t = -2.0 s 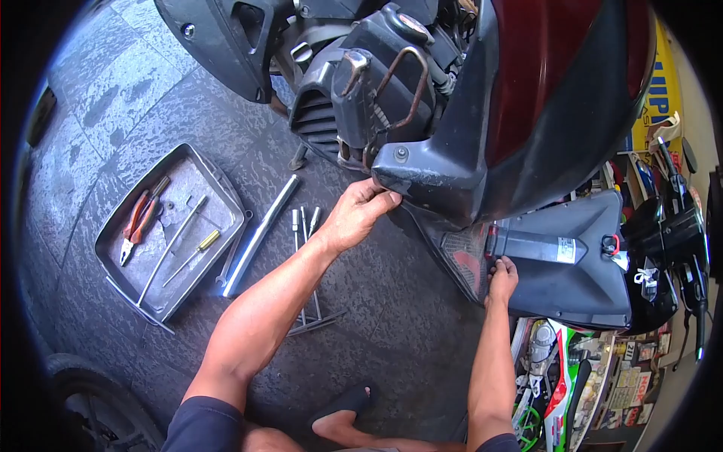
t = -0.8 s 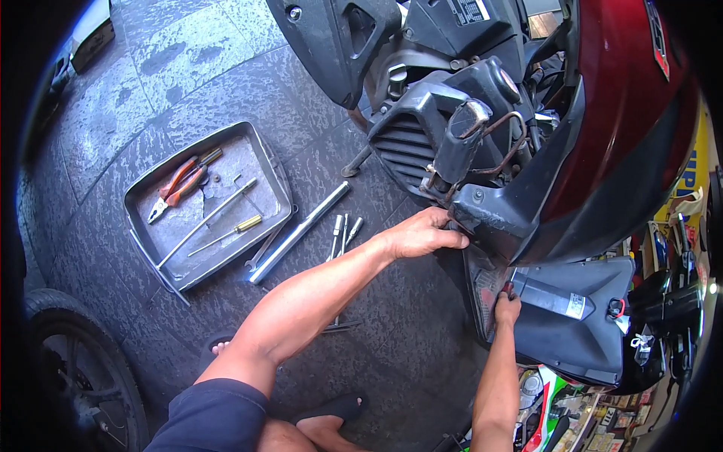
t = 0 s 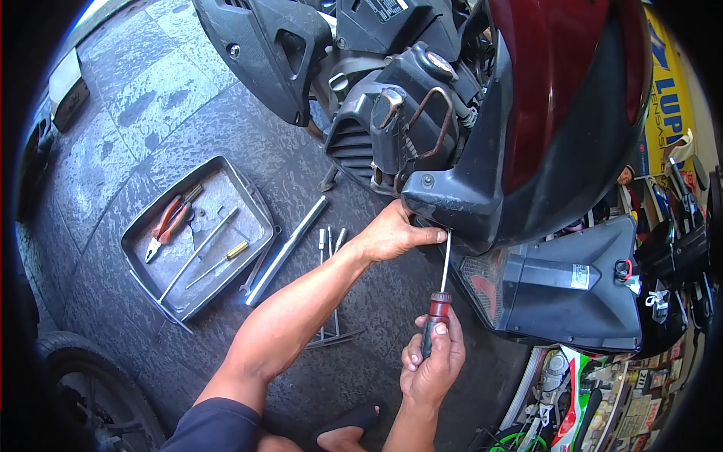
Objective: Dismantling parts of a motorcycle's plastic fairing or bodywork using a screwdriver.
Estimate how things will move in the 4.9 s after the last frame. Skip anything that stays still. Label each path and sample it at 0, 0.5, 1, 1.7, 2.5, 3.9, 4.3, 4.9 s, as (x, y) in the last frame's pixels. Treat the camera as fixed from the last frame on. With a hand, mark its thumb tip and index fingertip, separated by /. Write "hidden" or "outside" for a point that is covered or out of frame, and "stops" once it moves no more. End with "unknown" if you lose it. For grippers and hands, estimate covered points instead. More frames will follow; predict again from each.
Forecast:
left hand: (445, 237)/(449, 214) (443, 233)/(442, 216) (453, 252)/(454, 271) (455, 248)/(459, 265) (436, 233)/(439, 245) (424, 223)/(431, 226) (423, 225)/(425, 231) (454, 240)/(447, 261)
right hand: (442, 324)/(442, 303) (448, 321)/(433, 302) (432, 308)/(451, 280) (435, 322)/(457, 305) (447, 324)/(445, 300) (454, 327)/(437, 307) (454, 320)/(434, 300) (458, 313)/(433, 296)

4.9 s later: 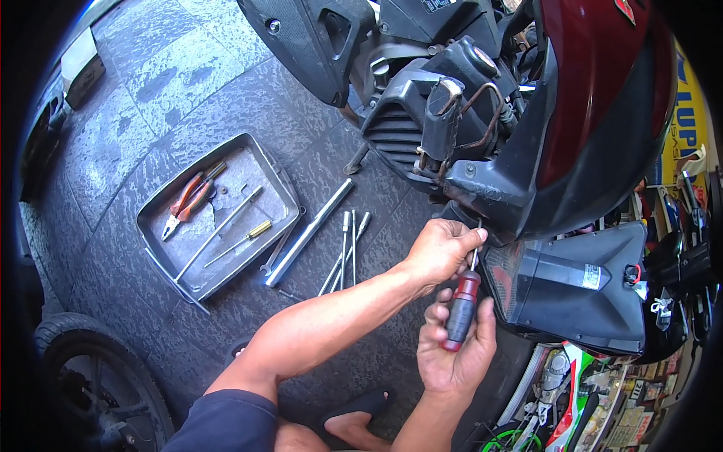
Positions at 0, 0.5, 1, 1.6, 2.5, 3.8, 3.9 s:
left hand: (486, 230)/(477, 250) (487, 224)/(488, 245) (484, 223)/(493, 243) (486, 221)/(495, 243) (481, 218)/(494, 239) (483, 218)/(490, 240) (482, 216)/(488, 238)
right hand: (487, 301)/(464, 284) (495, 324)/(457, 296) (453, 321)/(501, 301) (462, 323)/(486, 304) (492, 328)/(468, 303) (488, 320)/(476, 303) (486, 319)/(476, 303)

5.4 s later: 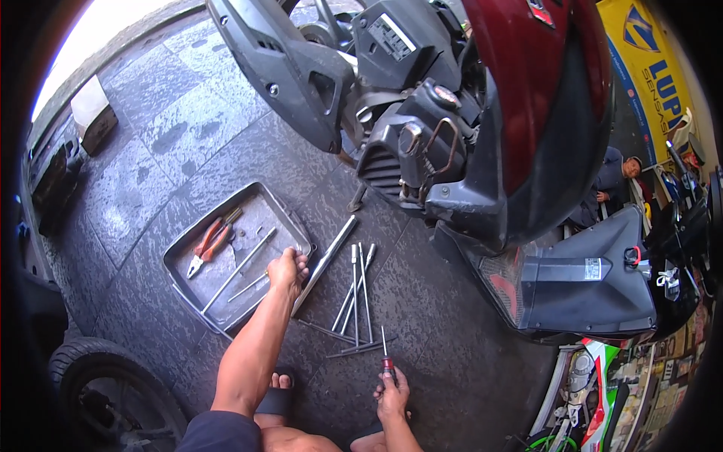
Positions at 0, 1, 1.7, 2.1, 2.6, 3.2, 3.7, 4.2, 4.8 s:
red and black handled screwdriver: (387, 362) (355, 364) (348, 371) (346, 366) (347, 357) (342, 362) (339, 361) (351, 364) (351, 371)
left hand: (291, 248)/(298, 252) (442, 222)/(441, 225) (450, 235)/(446, 230) (449, 242)/(446, 232) (436, 240)/(429, 243) (426, 235)/(423, 241) (421, 236)/(415, 234) (408, 233)/(422, 253) (414, 244)/(426, 259)
right hand: (386, 373)/(391, 365) (345, 377)/(355, 369) (336, 374)/(347, 370) (334, 375)/(344, 371) (334, 368)/(344, 364) (328, 370)/(338, 371) (326, 368)/(338, 363) (329, 370)/(340, 371) (339, 380)/(348, 375)

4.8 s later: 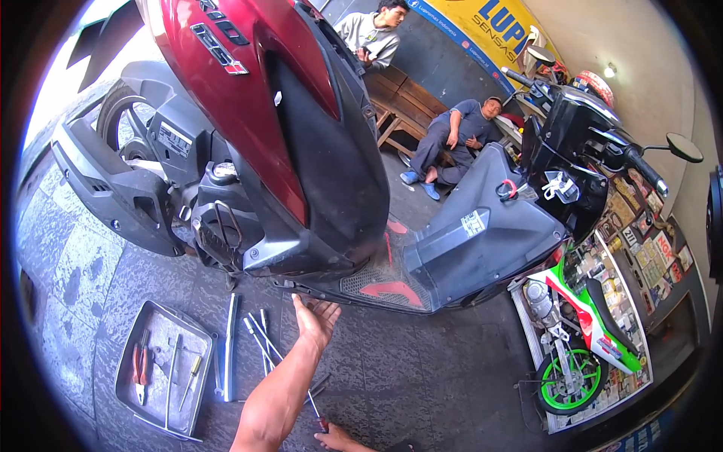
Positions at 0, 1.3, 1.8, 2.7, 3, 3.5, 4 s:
red and black handled screwdriver: (321, 420) (401, 392) (381, 367) (389, 346) (383, 340) (383, 332) (388, 330)
left hand: (295, 293)/(318, 299) (391, 314)/(393, 307) (398, 307)/(401, 303) (374, 298)/(373, 294) (359, 289)/(356, 282) (389, 303)/(381, 302) (395, 301)/(387, 298)
right hand: (315, 433)/(322, 425) (391, 402)/(391, 402) (375, 378)/(372, 379) (392, 352)/(380, 353) (387, 348)/(376, 343) (395, 342)/(386, 337) (398, 341)/(391, 334)

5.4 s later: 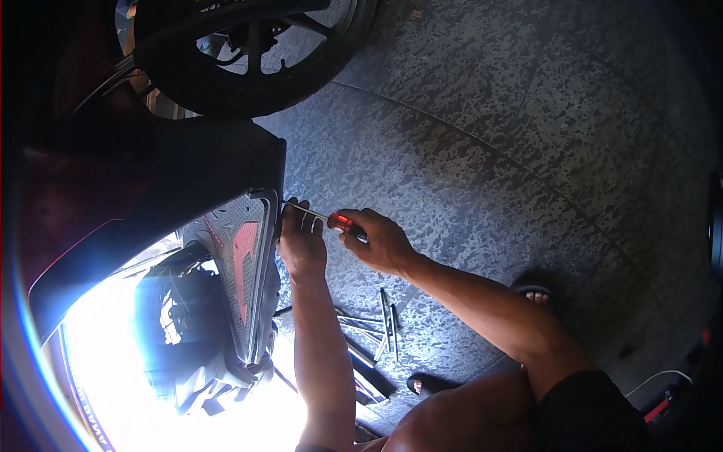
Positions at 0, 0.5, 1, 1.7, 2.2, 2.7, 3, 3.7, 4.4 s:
right hand: (347, 236)/(341, 218) (345, 236)/(340, 215) (348, 232)/(342, 211) (347, 232)/(342, 211) (347, 232)/(343, 210) (343, 213)/(341, 227) (351, 211)/(351, 211) (362, 204)/(359, 223) (366, 208)/(361, 214)

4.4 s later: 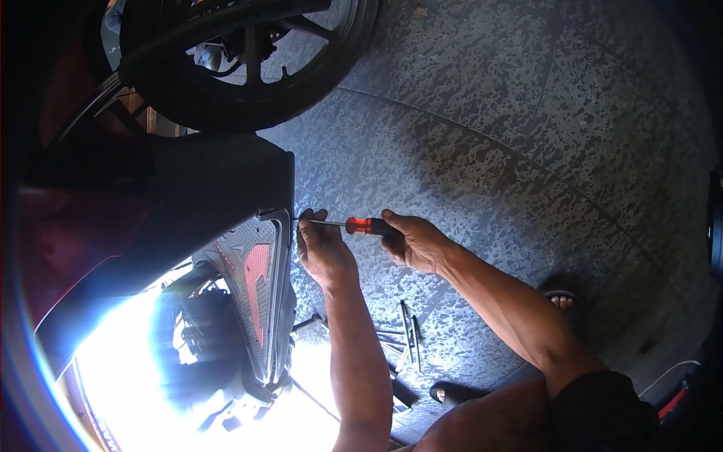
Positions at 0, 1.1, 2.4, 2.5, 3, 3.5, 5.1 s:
red and black handled screwdriver: (352, 225) (354, 220) (354, 223) (354, 225) (355, 222) (355, 218) (468, 271)
left hand: (301, 222)/(309, 209) (304, 221)/(314, 207) (301, 220)/(310, 208) (301, 221)/(309, 208) (300, 221)/(312, 207) (364, 214)/(356, 203) (370, 370)/(375, 374)
right hand: (385, 220)/(379, 226) (390, 202)/(382, 215) (394, 206)/(382, 222) (391, 208)/(381, 224) (388, 214)/(380, 219) (396, 202)/(384, 223) (479, 266)/(473, 265)

